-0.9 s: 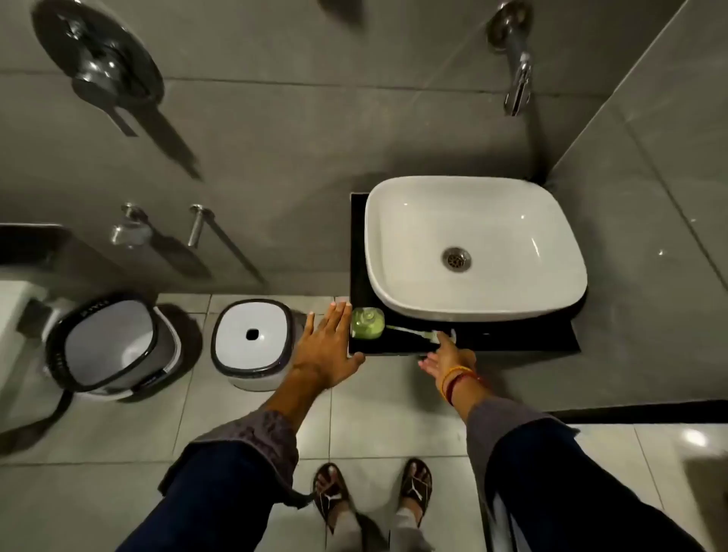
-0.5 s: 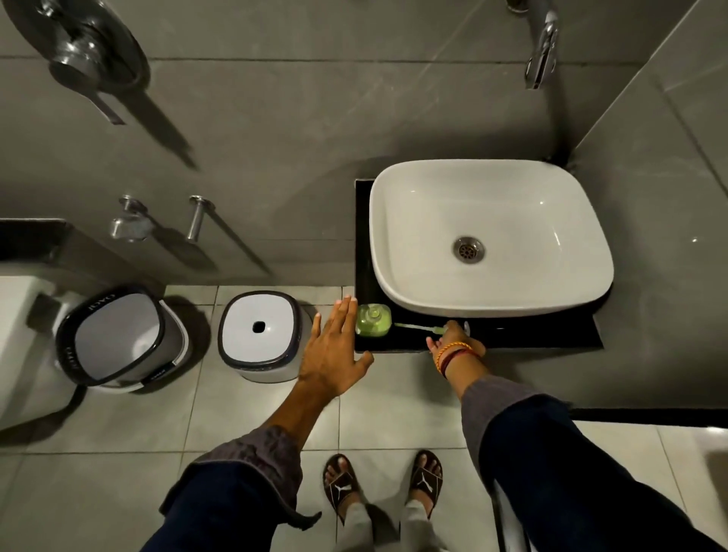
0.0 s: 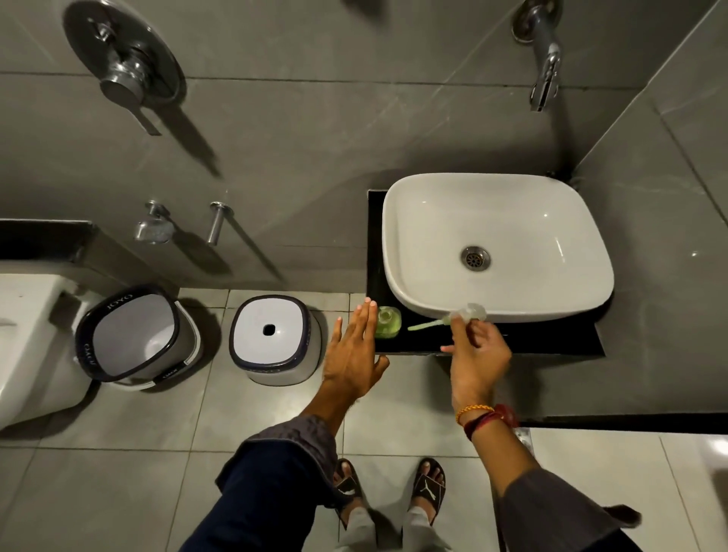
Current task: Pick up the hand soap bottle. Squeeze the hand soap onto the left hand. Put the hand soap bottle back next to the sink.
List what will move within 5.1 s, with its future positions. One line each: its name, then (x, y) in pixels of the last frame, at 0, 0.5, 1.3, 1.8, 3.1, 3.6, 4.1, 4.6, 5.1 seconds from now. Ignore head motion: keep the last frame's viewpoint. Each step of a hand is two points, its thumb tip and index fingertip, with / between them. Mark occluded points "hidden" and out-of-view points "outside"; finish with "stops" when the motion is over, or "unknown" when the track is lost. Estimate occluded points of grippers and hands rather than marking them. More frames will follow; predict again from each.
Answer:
white soap pump with dip tube: (461, 315) (406, 297) (386, 305) stops
right hand: (457, 315)/(464, 319) (396, 304)/(406, 297) (375, 306)/(394, 306) (373, 310)/(389, 306) (374, 311)/(392, 306) (372, 308)/(392, 309) (370, 306)/(393, 305) (372, 316)/(401, 305) (380, 336)/(394, 314)

